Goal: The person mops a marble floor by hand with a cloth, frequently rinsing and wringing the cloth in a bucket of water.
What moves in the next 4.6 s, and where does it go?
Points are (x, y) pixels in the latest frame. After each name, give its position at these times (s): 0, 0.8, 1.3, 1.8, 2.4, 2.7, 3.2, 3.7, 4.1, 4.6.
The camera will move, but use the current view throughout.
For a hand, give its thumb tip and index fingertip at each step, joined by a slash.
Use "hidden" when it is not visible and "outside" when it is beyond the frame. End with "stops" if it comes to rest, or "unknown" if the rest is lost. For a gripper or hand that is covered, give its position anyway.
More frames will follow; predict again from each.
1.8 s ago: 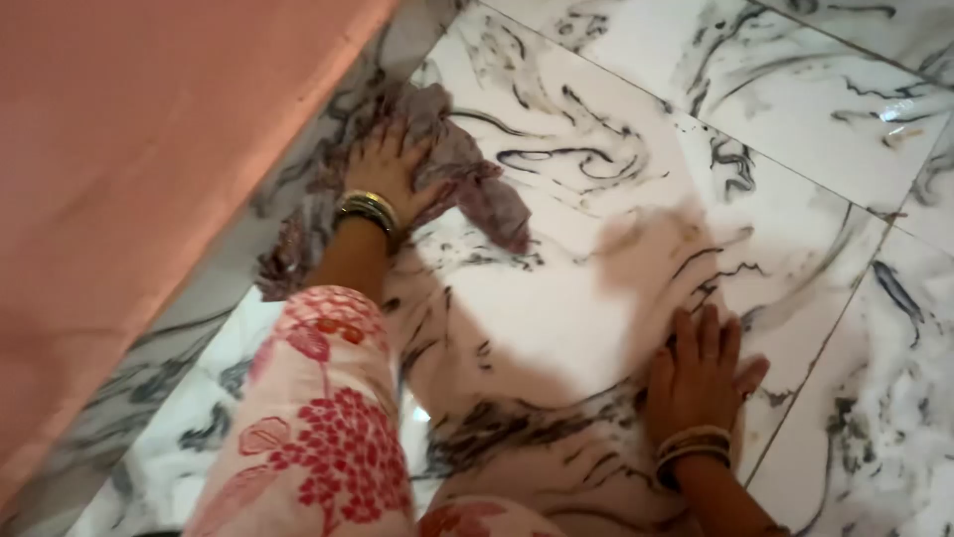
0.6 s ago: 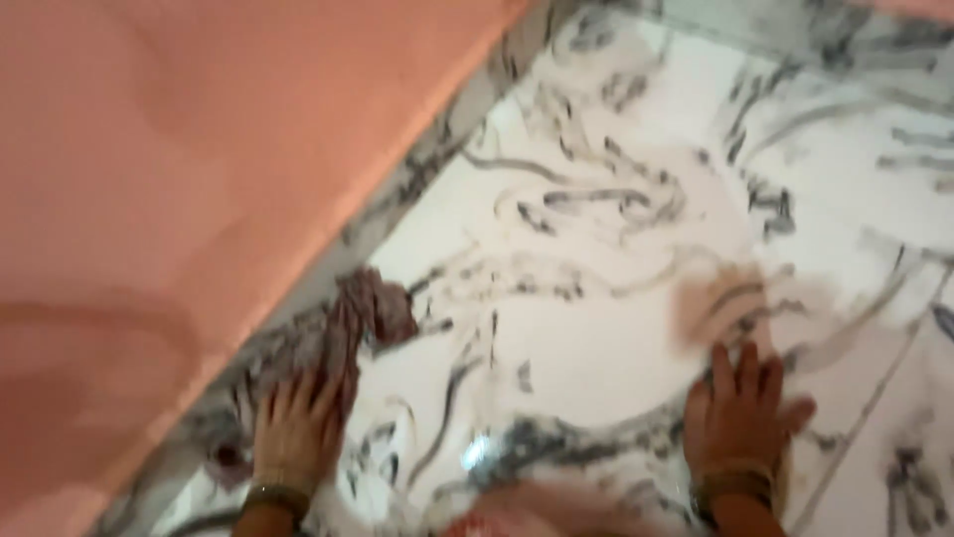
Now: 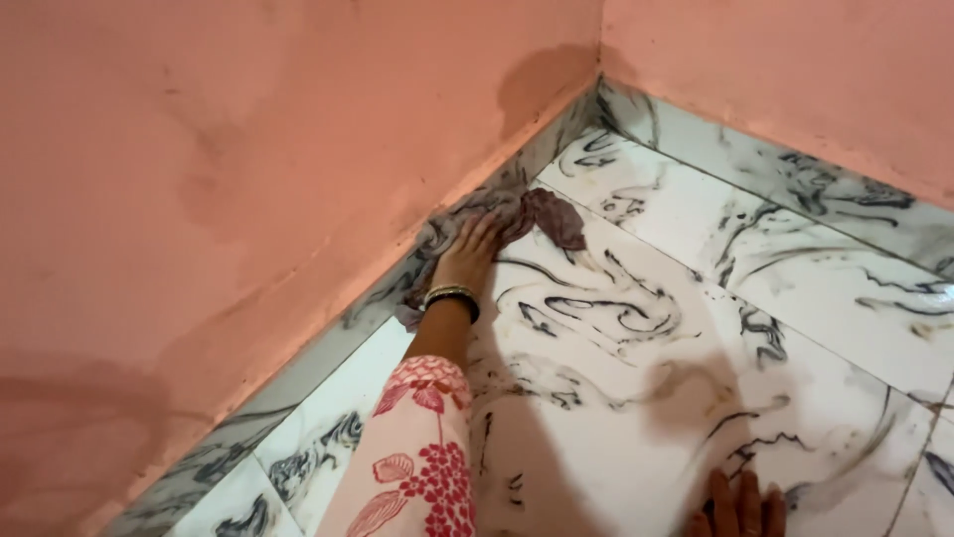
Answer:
mauve and grey cleaning cloth: (492, 221) (483, 221) (363, 361) (422, 470) outside outside hidden hidden hidden hidden
left hand: (485, 264)/(502, 227) (473, 262)/(484, 232) (361, 446)/(360, 383) (405, 423)/(409, 404) unknown
right hand: (689, 511)/(705, 506) (710, 522)/(724, 488) (695, 513)/(719, 467) outside/(711, 522) outside outside unknown

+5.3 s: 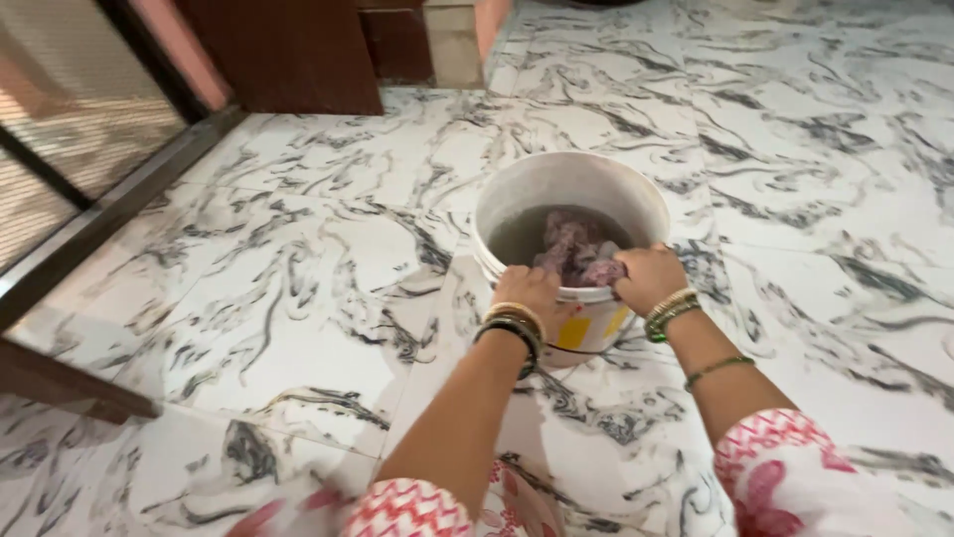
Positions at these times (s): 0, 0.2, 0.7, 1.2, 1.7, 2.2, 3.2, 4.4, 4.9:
mauve and grey cleaning cloth: (578, 254) (593, 267) (709, 445) (698, 444) hidden hidden (775, 419) (840, 413) (828, 401)
white plastic bucket with yellow label: (571, 254) (597, 267) (725, 423) (748, 465) (752, 461) (758, 464) (746, 456) stops
left hand: (580, 308)/(551, 290) (589, 325)/(561, 306) outside/(662, 498) outside outside outside (673, 346)/(744, 404) (833, 412)/(898, 407) outside/(919, 516)
right hand: (621, 280)/(624, 275) (633, 310)/(640, 305) outside/(772, 534) (704, 449)/(699, 409) (688, 469)/(672, 441) (676, 490)/(659, 468) outside/(895, 351) (848, 378)/(795, 350) (901, 372)/(792, 329)

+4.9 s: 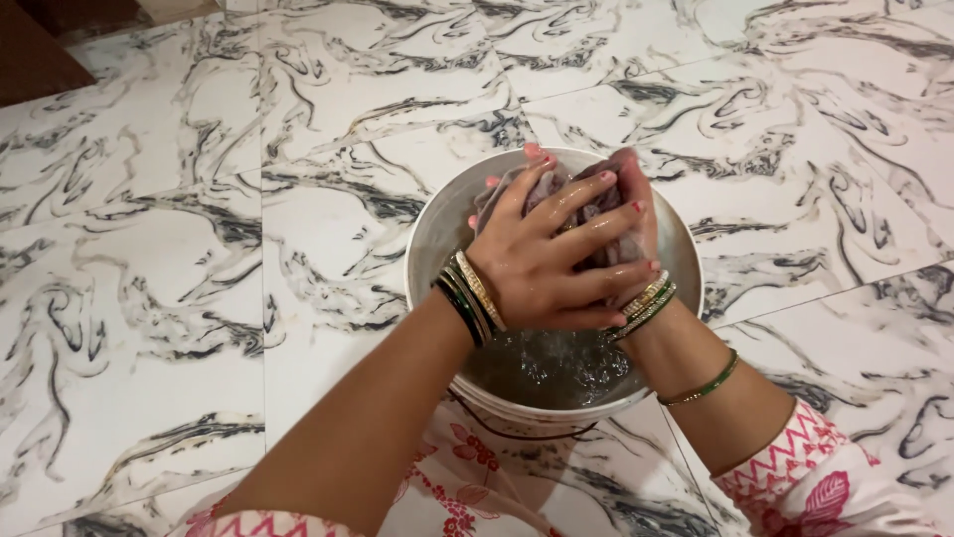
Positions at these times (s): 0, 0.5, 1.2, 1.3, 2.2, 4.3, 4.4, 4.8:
mauve and grey cleaning cloth: (574, 209) (596, 215) (600, 192) (596, 195) (563, 242) outside outside hidden
left hand: (622, 318)/(653, 272) (611, 297)/(636, 268) (622, 157)/(586, 167) (595, 135)/(567, 146) (571, 326)/(582, 310) outside outside unknown
right hand: (617, 155)/(532, 155) (621, 185)/(562, 178) (642, 162)/(564, 170) (639, 148)/(550, 156) (574, 176)/(513, 209) unknown

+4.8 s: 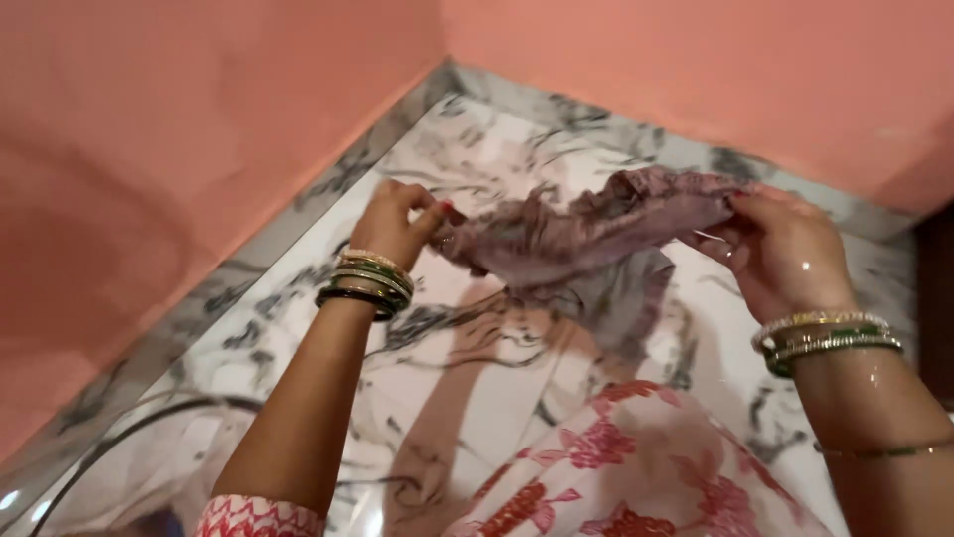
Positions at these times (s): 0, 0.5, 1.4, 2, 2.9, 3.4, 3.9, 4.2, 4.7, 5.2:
mauve and grey cleaning cloth: (589, 239) (572, 165) (577, 266) (583, 270) (678, 283) (695, 295) (700, 274) (698, 275) (693, 306) (693, 275)
left hand: (449, 203)/(436, 212) (433, 116)/(427, 129) (548, 286)/(534, 265) (605, 280)/(570, 247) (673, 285)/(656, 253) (690, 320)/(672, 281) (686, 289)/(664, 259) (688, 299)/(670, 264) (682, 345)/(681, 293) (690, 307)/(679, 271)
right hand: (744, 196)/(724, 189) (778, 125)/(762, 111) (744, 326)/(737, 317) (740, 370)/(735, 349) (712, 297)/(726, 286) (719, 349)/(738, 339) (727, 309)/(752, 283) (727, 319)/(748, 289) (703, 378)/(740, 344) (731, 320)/(756, 287)

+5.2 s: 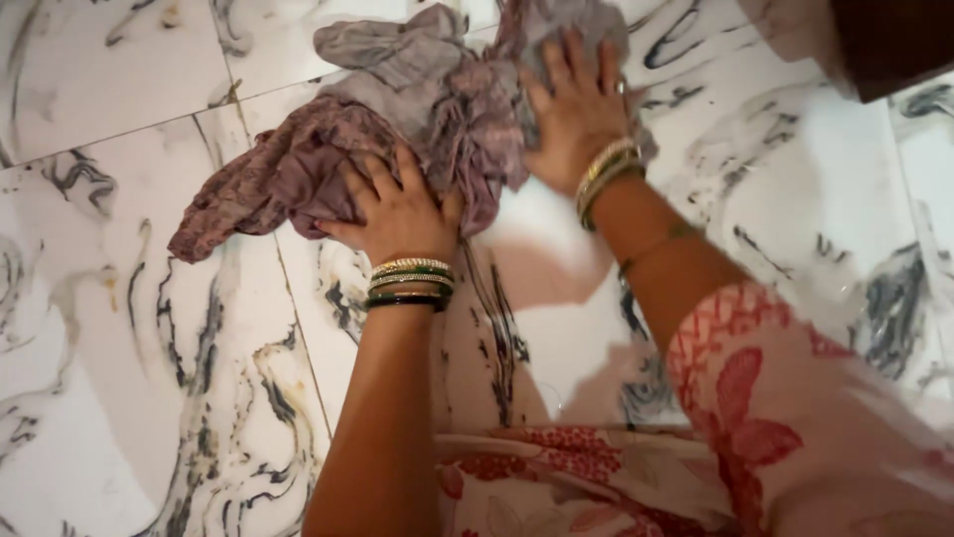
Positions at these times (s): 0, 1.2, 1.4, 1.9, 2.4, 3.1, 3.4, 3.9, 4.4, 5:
mauve and grey cleaning cloth: (425, 134) (432, 160) (486, 246) (419, 119) (587, 215) (482, 98) (615, 223) (519, 113) (509, 199) (471, 90)
left hand: (457, 197)/(400, 144) (400, 156)/(366, 123) (459, 192)/(418, 142) (425, 156)/(373, 104) (602, 261)/(578, 194) (466, 169)/(432, 108) (591, 270)/(594, 207) (504, 187)/(460, 120) (485, 220)/(463, 149) (412, 153)/(348, 98)
right hand: (527, 162)/(529, 66) (450, 271)/(443, 204) (463, 373)/(464, 308) (442, 194)/(444, 145) (577, 320)/(606, 249) (489, 144)/(504, 88) (597, 303)/(622, 241) (555, 146)/(557, 96) (534, 301)/(539, 242) (587, 64)/outside

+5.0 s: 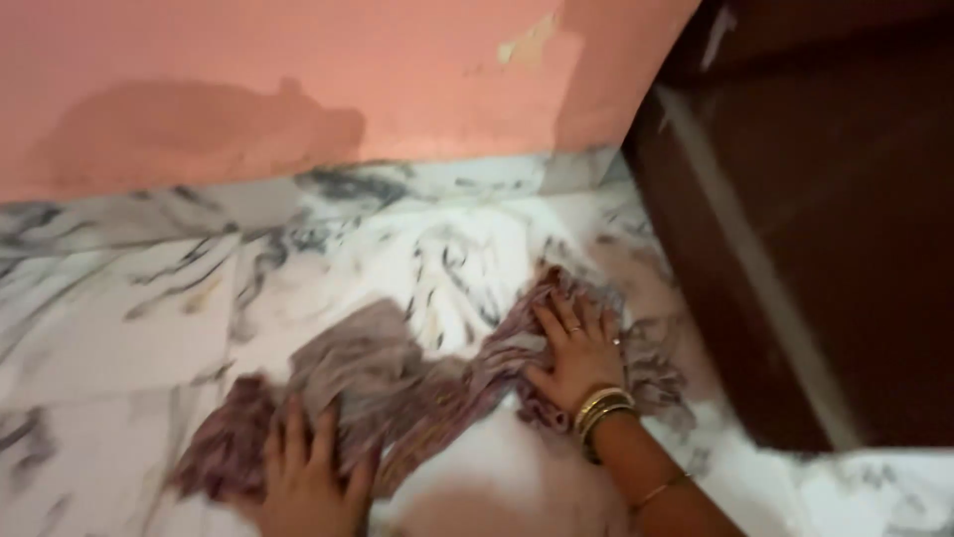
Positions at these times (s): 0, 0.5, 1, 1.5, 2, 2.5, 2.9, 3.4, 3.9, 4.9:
mauve and grey cleaning cloth: (440, 388) (464, 344) (306, 353) (388, 340) (438, 338) (471, 348) (469, 391) (231, 421) outside (473, 483)
left hand: (378, 445)/(333, 391) (481, 454)/(444, 391) (312, 432)/(271, 422) (381, 432)/(359, 406) (413, 423)/(387, 395) (448, 424)/(431, 396) (375, 413)/(354, 405) (183, 499)/(166, 487) outside/(394, 514) (365, 512)/(350, 491)
right hand: (537, 371)/(553, 302) (586, 241)/(599, 206) (299, 298)/(313, 247) (432, 274)/(442, 227) (476, 291)/(491, 234) (591, 299)/(619, 249) (580, 355)/(599, 303) (234, 424)/(218, 381) outside (544, 486)/(574, 425)

